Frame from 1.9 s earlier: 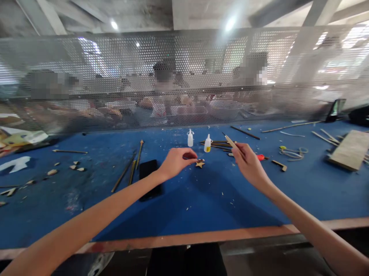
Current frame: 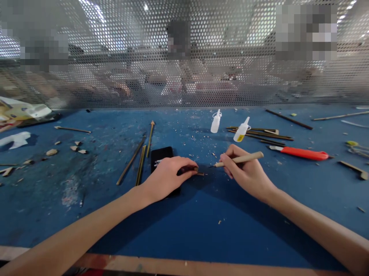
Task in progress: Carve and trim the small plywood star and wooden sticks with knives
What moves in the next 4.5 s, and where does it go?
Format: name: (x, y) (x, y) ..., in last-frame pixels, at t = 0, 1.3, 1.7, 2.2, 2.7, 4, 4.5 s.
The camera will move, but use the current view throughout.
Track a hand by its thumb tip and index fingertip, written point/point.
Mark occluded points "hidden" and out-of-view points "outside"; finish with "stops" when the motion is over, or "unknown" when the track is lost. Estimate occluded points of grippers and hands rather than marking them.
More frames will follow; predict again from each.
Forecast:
wooden-handled carving knife: (239, 159) (228, 159) (227, 158) (228, 159) (229, 160) (225, 163) (229, 162)
right hand: (220, 156)/(226, 165) (212, 159)/(219, 167) (212, 160)/(220, 169) (214, 160)/(220, 170) (213, 161)/(218, 170) (213, 163)/(218, 172) (215, 161)/(219, 170)

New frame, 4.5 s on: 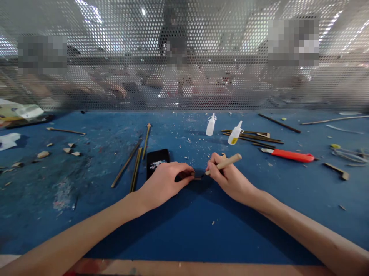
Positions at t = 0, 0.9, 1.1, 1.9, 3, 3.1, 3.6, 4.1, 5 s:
wooden-handled carving knife: (223, 164) (227, 162) (227, 164) (229, 167) (230, 169) (231, 168) (229, 169) (229, 169) (233, 169)
L-shaped plywood piece: (196, 179) (202, 188) stops
black smartphone: (160, 168) (160, 168) (160, 168) (144, 168) (111, 163) (124, 159) (108, 178) (109, 176) (117, 175)
left hand: (193, 178)/(196, 175) (183, 160)/(184, 156) (176, 150)/(164, 167) (152, 145)/(144, 153) (114, 135)/(128, 138) (109, 133)/(128, 137) (120, 156)/(113, 150) (131, 162)/(111, 143) (133, 166)/(117, 148)
right hand: (208, 163)/(213, 172) (213, 159)/(215, 168) (213, 161)/(214, 171) (214, 164)/(217, 174) (215, 166)/(220, 176) (215, 165)/(220, 176) (215, 166)/(219, 176) (214, 167)/(220, 177) (217, 167)/(222, 177)

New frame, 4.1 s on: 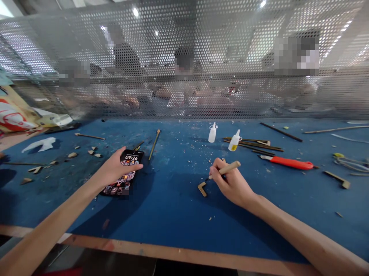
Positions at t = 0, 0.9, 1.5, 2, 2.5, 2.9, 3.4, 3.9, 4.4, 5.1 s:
L-shaped plywood piece: (201, 189) (201, 189) (201, 180) stops
left hand: (142, 163)/(126, 146) (143, 166)/(131, 151) (203, 192)/(203, 187) (197, 179)/(200, 177) stops

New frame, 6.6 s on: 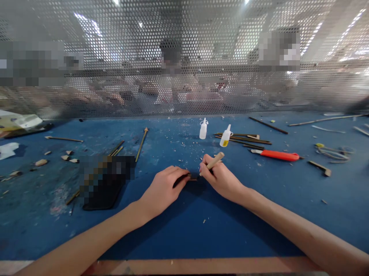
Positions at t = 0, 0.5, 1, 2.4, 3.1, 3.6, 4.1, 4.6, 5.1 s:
wooden-handled carving knife: (212, 163) (212, 163) (212, 163) (210, 164) (212, 163) (210, 165) (226, 160) (217, 176) (219, 170)
L-shaped plywood piece: (192, 179) (192, 180) (192, 180) (192, 179) (193, 180) (193, 179) (194, 175) (193, 174) (192, 169)
right hand: (201, 164)/(206, 172) (200, 164)/(206, 172) (200, 165)/(207, 172) (200, 165)/(206, 173) (199, 165)/(207, 172) (199, 166)/(206, 173) (211, 154)/(207, 155) (198, 174)/(201, 184) (200, 170)/(199, 177)

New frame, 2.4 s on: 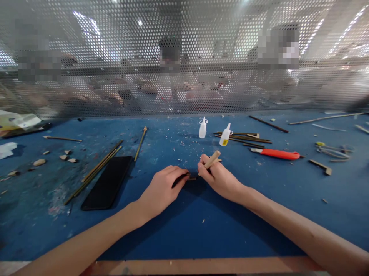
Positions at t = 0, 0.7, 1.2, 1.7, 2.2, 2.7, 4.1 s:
wooden-handled carving knife: (209, 163) (211, 162) (209, 165) (226, 159) (216, 176) (218, 169) (223, 173)
L-shaped plywood piece: (191, 179) (192, 179) (192, 178) (193, 174) (192, 173) (191, 168) (187, 170)
right hand: (199, 164)/(206, 172) (198, 164)/(206, 172) (198, 165)/(205, 172) (210, 153)/(206, 154) (197, 173)/(201, 183) (199, 169)/(198, 176) (205, 161)/(196, 164)

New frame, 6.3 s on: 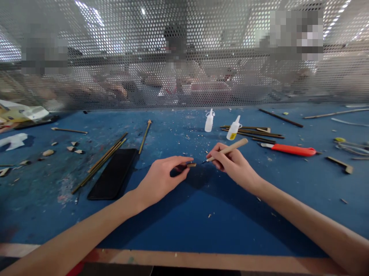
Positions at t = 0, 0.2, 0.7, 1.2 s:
L-shaped plywood piece: (190, 166) (191, 168) (194, 174) (194, 175)
left hand: (189, 170)/(196, 162) (190, 171)/(195, 168) (193, 173)/(198, 173) (193, 176)/(194, 171)

